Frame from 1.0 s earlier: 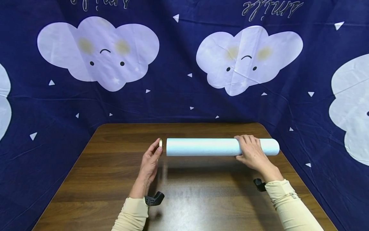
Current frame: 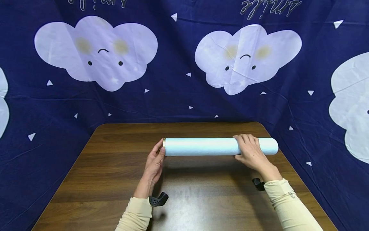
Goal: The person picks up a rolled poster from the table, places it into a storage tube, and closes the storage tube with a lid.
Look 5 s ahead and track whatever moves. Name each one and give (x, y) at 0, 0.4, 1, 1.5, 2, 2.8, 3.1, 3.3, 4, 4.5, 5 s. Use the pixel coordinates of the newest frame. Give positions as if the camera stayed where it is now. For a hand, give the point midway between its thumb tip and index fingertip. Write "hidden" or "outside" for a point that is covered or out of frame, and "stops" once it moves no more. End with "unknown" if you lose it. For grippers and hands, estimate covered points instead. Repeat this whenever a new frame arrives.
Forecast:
light blue storage tube: (222, 146) (221, 146) (222, 145) (221, 146) (219, 145) (216, 145) (212, 145) (209, 146) (205, 148) (203, 151) (200, 158)
left hand: (164, 143) (164, 143) (167, 142) (166, 141) (164, 143) (148, 139) (149, 138) (153, 140) (162, 148) (164, 152) (163, 157)
right hand: (236, 147) (234, 146) (234, 146) (234, 146) (232, 145) (229, 145) (224, 145) (222, 146) (217, 148) (212, 152) (209, 157)

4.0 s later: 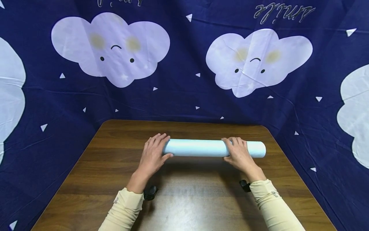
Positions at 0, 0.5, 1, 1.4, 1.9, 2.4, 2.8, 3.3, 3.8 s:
light blue storage tube: (213, 148) (210, 151) (207, 157) (206, 160) stops
left hand: (171, 146) (172, 150) (171, 155) stops
right hand: (224, 149) (219, 152) (215, 158) stops

